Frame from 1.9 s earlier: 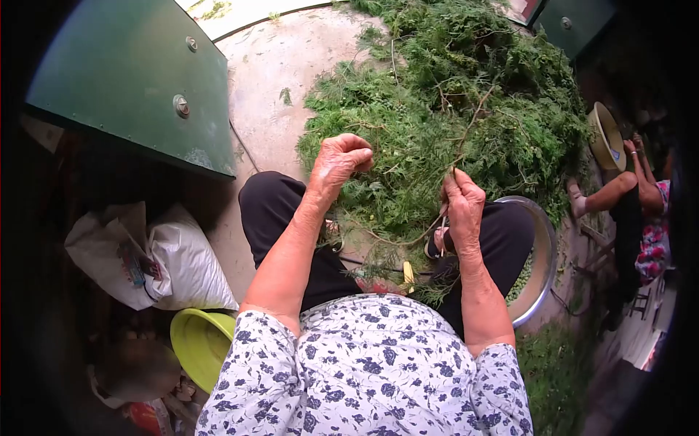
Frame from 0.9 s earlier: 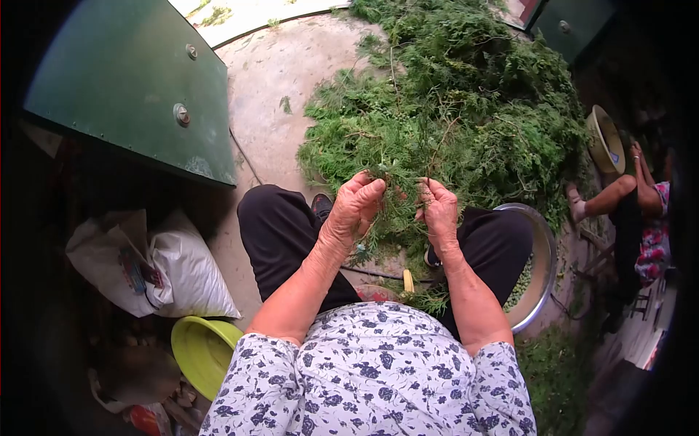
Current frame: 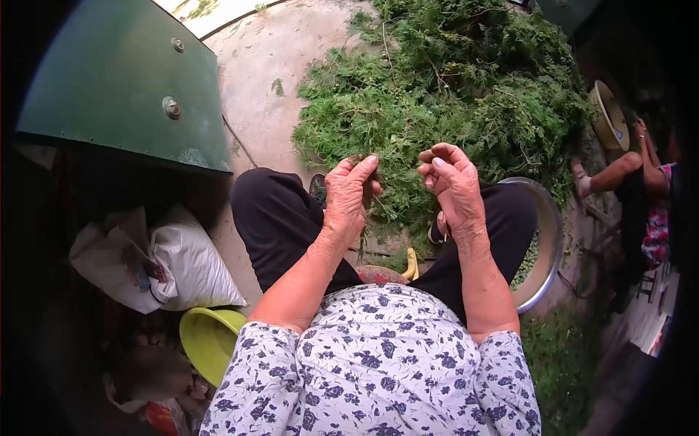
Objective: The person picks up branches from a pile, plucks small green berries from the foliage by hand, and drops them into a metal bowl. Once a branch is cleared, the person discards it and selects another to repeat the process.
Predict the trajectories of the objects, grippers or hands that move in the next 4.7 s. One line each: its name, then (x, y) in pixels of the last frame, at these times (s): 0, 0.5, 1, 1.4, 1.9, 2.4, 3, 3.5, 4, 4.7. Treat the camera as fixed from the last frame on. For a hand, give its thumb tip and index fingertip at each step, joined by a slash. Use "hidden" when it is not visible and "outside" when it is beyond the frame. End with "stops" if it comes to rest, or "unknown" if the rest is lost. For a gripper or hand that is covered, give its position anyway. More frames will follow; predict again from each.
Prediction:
thin cypress branch with sparse foliage: (377, 191) (374, 197) (392, 197) (387, 188) (349, 155) (353, 151) (397, 194) (387, 185) (385, 176) (421, 143)
left hand: (371, 156)/(370, 163) (359, 147)/(360, 153) (402, 180)/(398, 184) (397, 163)/(389, 169) (341, 112)/(337, 124) (327, 108)/(326, 121) (408, 165)/(393, 144) (378, 142)/(360, 133) (350, 108)/(357, 114) (416, 195)/(416, 182)
right hand: (438, 157)/(433, 149) (394, 202)/(393, 189) (410, 185)/(412, 177) (510, 170)/(515, 166) (568, 230)/(577, 223) (429, 193)/(428, 187) (427, 209)/(419, 190) (434, 213)/(438, 181) (430, 206)/(431, 186) (452, 185)/(444, 186)

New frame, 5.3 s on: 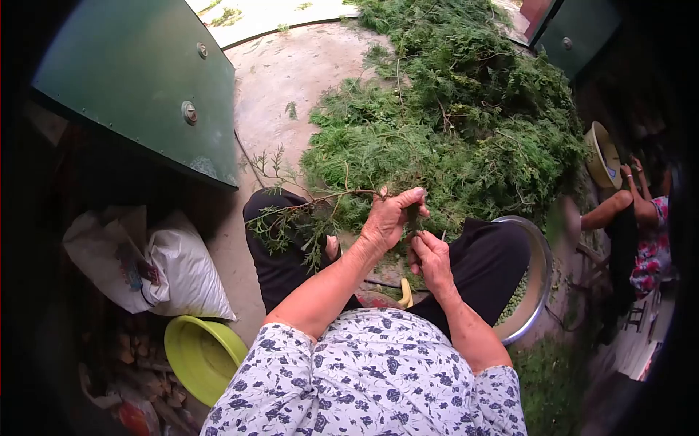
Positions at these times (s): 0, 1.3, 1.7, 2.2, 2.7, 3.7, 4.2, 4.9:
thin cypress branch with sparse foliage: (333, 207) (379, 174) (351, 178) hidden hidden hidden hidden hidden
forked cypress branch with berry clusters: hidden hidden hidden (352, 96) (352, 96) (379, 105) (382, 93) (386, 97)
left hand: (418, 191)/(421, 194) (345, 109)/(351, 112) (295, 83)/(297, 84) (281, 88)/(283, 87) (286, 91)/(292, 91) (324, 90)/(326, 94) (328, 87)/(333, 88) (403, 115)/(400, 102)
right hand: (415, 237)/(410, 246) (427, 239)/(431, 241) (411, 146)/(414, 152) (389, 113)/(388, 114) (359, 125)/(358, 123) (399, 124)/(406, 119) (414, 106)/(416, 102) (459, 101)/(454, 93)

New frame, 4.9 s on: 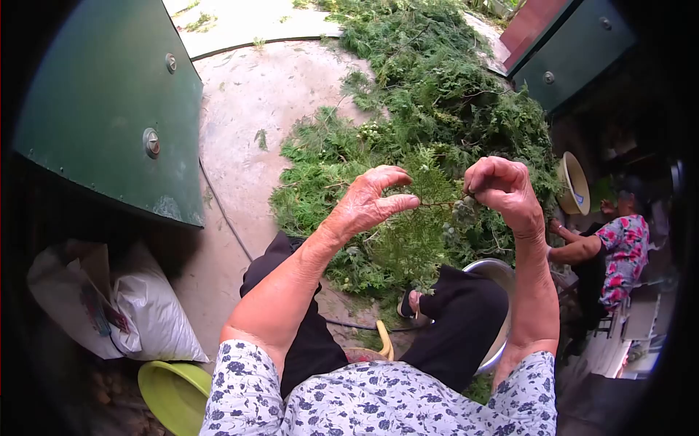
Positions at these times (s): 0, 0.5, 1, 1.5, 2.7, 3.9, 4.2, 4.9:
forked cypress branch with berry clusters: (426, 218) (410, 237) (451, 211) (470, 198) (485, 168) (493, 164) (492, 164) (494, 172)
left hand: (413, 197)/(406, 175) (420, 201)/(414, 208) (435, 198)/(428, 202) (430, 171)/(430, 175) (442, 166)/(441, 167) (443, 168)/(442, 170) (447, 171)/(446, 177) (442, 169)/(441, 177)
right hand: (481, 196)/(478, 187) (453, 210)/(448, 195) (451, 176)/(441, 185) (456, 184)/(452, 178) (446, 172)/(454, 156) (451, 157)/(439, 165) (448, 159)/(438, 168) (468, 160)/(453, 166)

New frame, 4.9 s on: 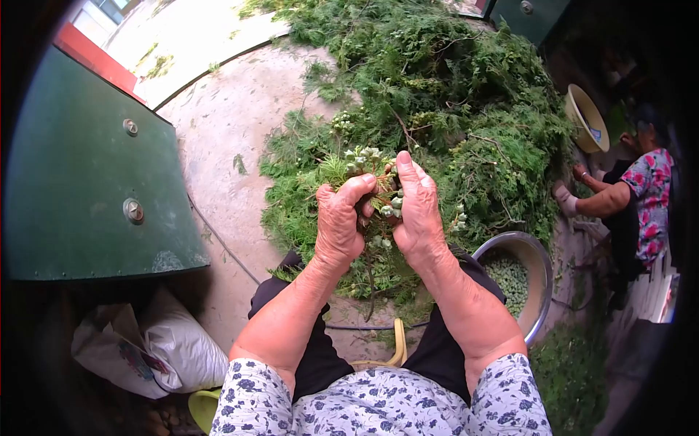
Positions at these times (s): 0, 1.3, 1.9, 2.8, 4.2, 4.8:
forked cypress branch with berry clusters: (374, 216) (366, 215) (361, 216) (361, 228) (377, 261) (418, 236)
handful of small green berries: hidden (389, 182) (414, 180) (451, 176) hidden hidden
left hand: (371, 180)/(375, 188) (361, 163)/(361, 165) (373, 179)/(371, 180) (358, 170)/(355, 173) (240, 319)/(233, 279) outside
right hand: (411, 152)/(393, 166) (403, 159)/(393, 161) (373, 167)/(385, 157) (456, 145)/(446, 147) (433, 311)/(427, 315) (445, 290)/(444, 300)

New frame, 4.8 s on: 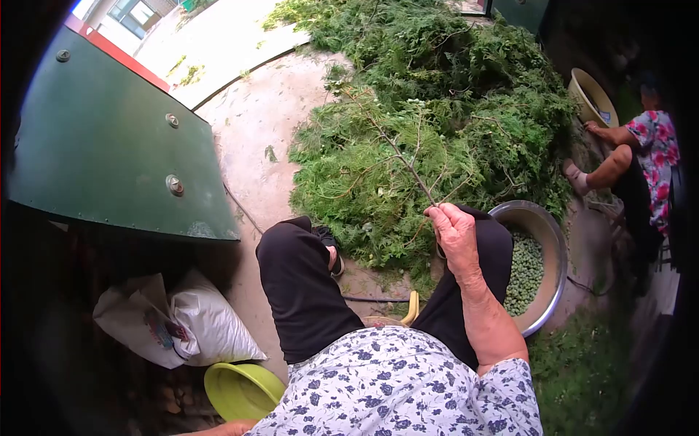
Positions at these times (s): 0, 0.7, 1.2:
forked cypress branch with berry clusters: (402, 163) (396, 149) (338, 181)
left hand: (279, 412)/(282, 407) (287, 333)/(294, 331) (315, 186)/(330, 182)
right hand: (431, 210)/(433, 223) (431, 215)/(425, 221) (406, 238)/(402, 246)

